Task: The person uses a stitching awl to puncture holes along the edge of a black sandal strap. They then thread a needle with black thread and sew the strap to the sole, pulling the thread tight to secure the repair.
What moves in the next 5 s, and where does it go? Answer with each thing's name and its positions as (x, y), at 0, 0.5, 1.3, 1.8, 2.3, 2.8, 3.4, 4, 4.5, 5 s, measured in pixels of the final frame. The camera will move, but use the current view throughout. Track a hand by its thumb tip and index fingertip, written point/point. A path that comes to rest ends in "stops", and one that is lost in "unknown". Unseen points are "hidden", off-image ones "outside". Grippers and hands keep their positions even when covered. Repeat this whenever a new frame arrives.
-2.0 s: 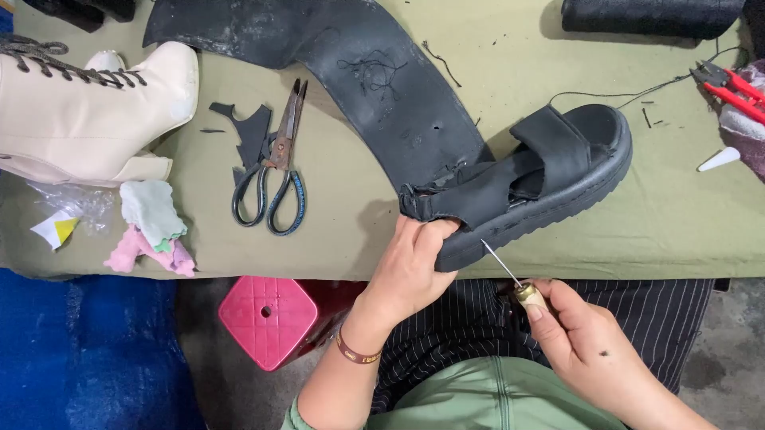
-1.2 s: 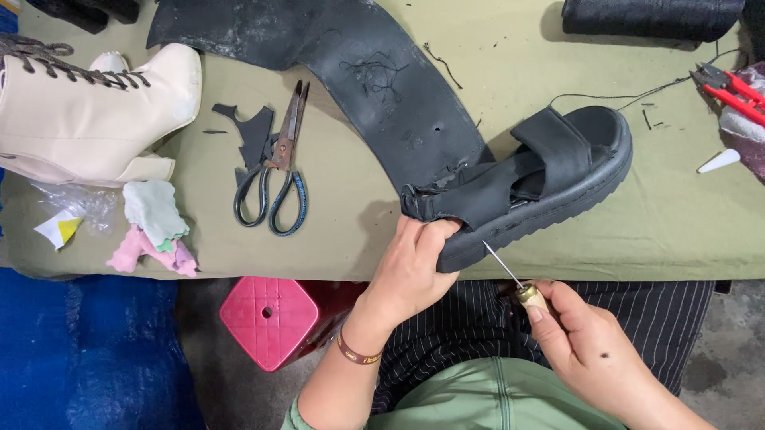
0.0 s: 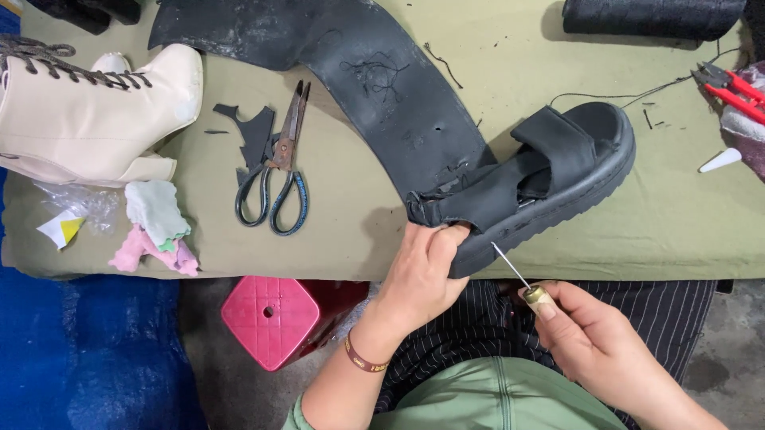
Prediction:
black sandal: (531, 186) (527, 185) (530, 186) (531, 186) (533, 186) (534, 185) (545, 180) (563, 169) (541, 175) (529, 171)
wooden-handled stitching awl: (535, 296) (535, 289) (540, 286) (539, 287) (543, 281) (547, 281) (569, 277) (562, 281) (554, 275) (546, 263)
left hand: (464, 264)/(463, 230) (468, 273)/(462, 234) (473, 271)/(470, 238) (474, 275)/(470, 240) (474, 275)/(475, 239) (471, 276)/(479, 236) (532, 311)/(517, 229) (528, 254)/(536, 251) (520, 294)/(495, 225) (468, 261)/(474, 225)
right hand: (541, 305)/(520, 310) (538, 308)/(529, 283) (541, 305)/(541, 279) (545, 294)/(519, 294) (545, 299)/(554, 287) (552, 290)/(542, 297) (572, 288)/(557, 272) (566, 290)/(551, 276) (558, 294)/(551, 267) (553, 289)/(557, 263)

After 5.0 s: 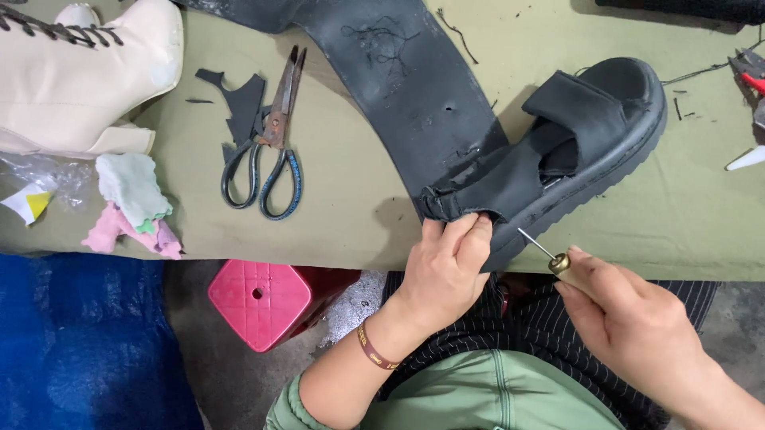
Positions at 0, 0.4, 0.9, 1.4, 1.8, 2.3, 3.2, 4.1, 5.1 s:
black sandal: (550, 164) (547, 164) (545, 160) (544, 159) (544, 159) (540, 159) (542, 158) (540, 155) (528, 150)
wooden-handled stitching awl: (561, 265) (558, 264) (557, 260) (554, 256) (552, 260) (551, 256) (552, 253) (548, 251) (545, 241)
left hand: (474, 258)/(486, 221) (467, 252)/(481, 222) (475, 253)/(482, 221) (478, 252)/(480, 220) (474, 253)/(481, 223) (475, 253)/(479, 222) (479, 250)/(477, 217) (468, 242)/(484, 220) (466, 242)/(476, 215)
right hand: (567, 293)/(574, 266) (566, 290)/(565, 266) (569, 273)/(560, 277) (558, 270)/(567, 248) (569, 269)/(559, 274) (554, 276)/(564, 263) (556, 277)/(556, 263) (561, 259)/(552, 260) (549, 258)/(561, 249)

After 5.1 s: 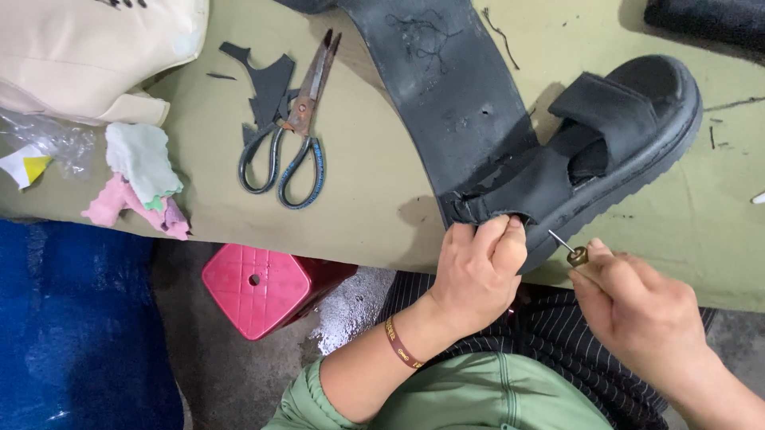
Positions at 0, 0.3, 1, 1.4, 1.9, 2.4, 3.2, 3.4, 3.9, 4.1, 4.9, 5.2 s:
black sandal: (578, 164) (580, 165) (581, 164) (581, 164) (584, 164) (594, 175) (602, 181) (594, 178) (587, 175) (588, 176) (592, 181) (595, 186)
left hand: (499, 250)/(516, 224) (499, 250)/(515, 226) (503, 241)/(519, 229) (511, 241)/(521, 236) (521, 237)/(527, 246) (531, 253)/(539, 247) (514, 243)/(537, 240) (505, 251)/(531, 237) (503, 250)/(527, 233) (506, 249)/(529, 234) (506, 247)/(531, 241) (521, 248)/(535, 253)
right hand: (580, 274)/(595, 266) (594, 266)/(587, 275) (589, 277)/(586, 280) (581, 281)/(591, 279) (593, 276)/(589, 282) (576, 288)/(597, 274) (583, 290)/(592, 272) (583, 287)/(570, 280) (578, 283)/(598, 289) (580, 279)/(581, 288) (584, 278)/(583, 282) (583, 276)/(579, 282)

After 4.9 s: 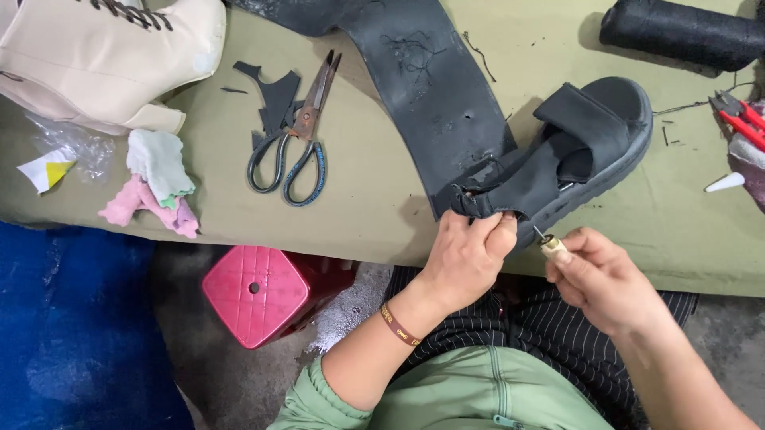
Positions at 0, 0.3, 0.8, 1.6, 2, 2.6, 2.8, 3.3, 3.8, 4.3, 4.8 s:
black sandal: (556, 165) (556, 165) (579, 178) (596, 188) (597, 191) (600, 190) (604, 189) (606, 189) (623, 189) (617, 192) (607, 194)
wooden-handled stitching awl: (551, 246) (552, 246) (531, 256) (530, 263) stops
left hand: (488, 227)/(508, 219) (499, 223)/(511, 225) (537, 265)/(505, 198) (537, 240)/(527, 236) (531, 239)/(542, 212) (525, 220)/(521, 220) (529, 216)/(523, 215) (529, 228)/(525, 231) (559, 184)/(557, 212) (536, 211)/(528, 241) (555, 229)/(547, 233)
right hand: (559, 255)/(557, 259) (557, 254)/(554, 259) (525, 270)/(539, 264) stops

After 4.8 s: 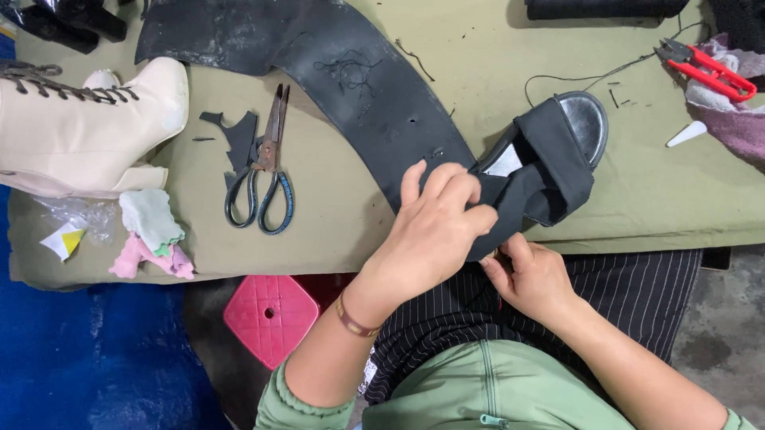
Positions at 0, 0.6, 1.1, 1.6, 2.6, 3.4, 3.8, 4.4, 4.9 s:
black sandal: (527, 178) (528, 177) (526, 177) (525, 177) (522, 177) (507, 135) (493, 116) (494, 114) (489, 111)
wooden-handled stitching awl: (493, 254) (493, 254) (493, 254) (491, 253) (491, 253) (488, 221) (490, 209) stops
left hand: (484, 222)/(480, 226) (459, 203)/(453, 230) (451, 235)/(453, 245) (445, 224)/(445, 237) (435, 221)/(440, 230) (431, 186)/(443, 180) (447, 174)/(442, 170) (437, 166)/(438, 168) (439, 147)/(440, 157)
right hand: (487, 260)/(504, 253) (484, 260)/(503, 254) (483, 259)/(503, 253) (484, 259)/(503, 255) (483, 259)/(502, 254) (483, 230)/(490, 218) (486, 212)/(493, 204) (479, 216)/(492, 207) (478, 217)/(490, 208)

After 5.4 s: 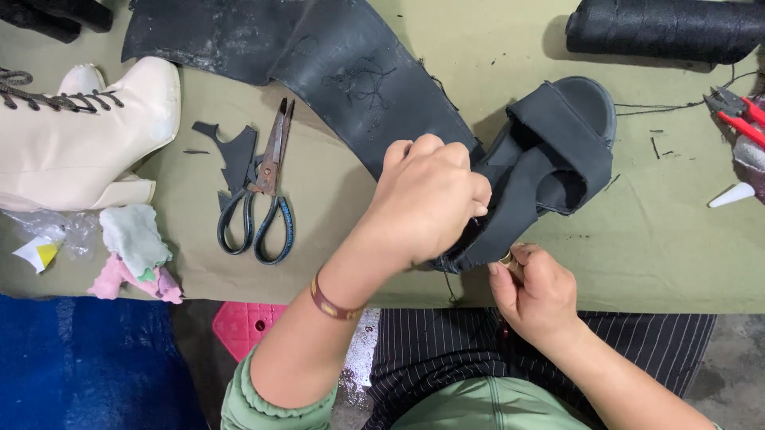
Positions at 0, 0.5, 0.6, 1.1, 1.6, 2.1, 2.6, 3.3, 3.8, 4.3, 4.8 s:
black sandal: (531, 174) (531, 172) (532, 174) (535, 178) (534, 175) (529, 172) (524, 179) (521, 179) stops
left hand: (472, 191)/(468, 204) (462, 216)/(453, 216) (458, 220)/(451, 221) (448, 214)/(467, 224) (463, 213)/(458, 215) (470, 271)/(462, 226) (460, 248)/(447, 226) (463, 262)/(441, 239) (443, 243)/(442, 233) (442, 241)/(440, 234) (455, 242)/(440, 234)
right hand: (493, 268)/(514, 258) (495, 266)/(515, 257) (494, 268)/(513, 257) (499, 268)/(519, 258) (497, 266)/(515, 258) (496, 263)/(508, 250) (513, 272)/(497, 293) (506, 289)/(525, 282) (508, 267)/(476, 274) (505, 278)/(506, 261) (509, 276)/(515, 254)

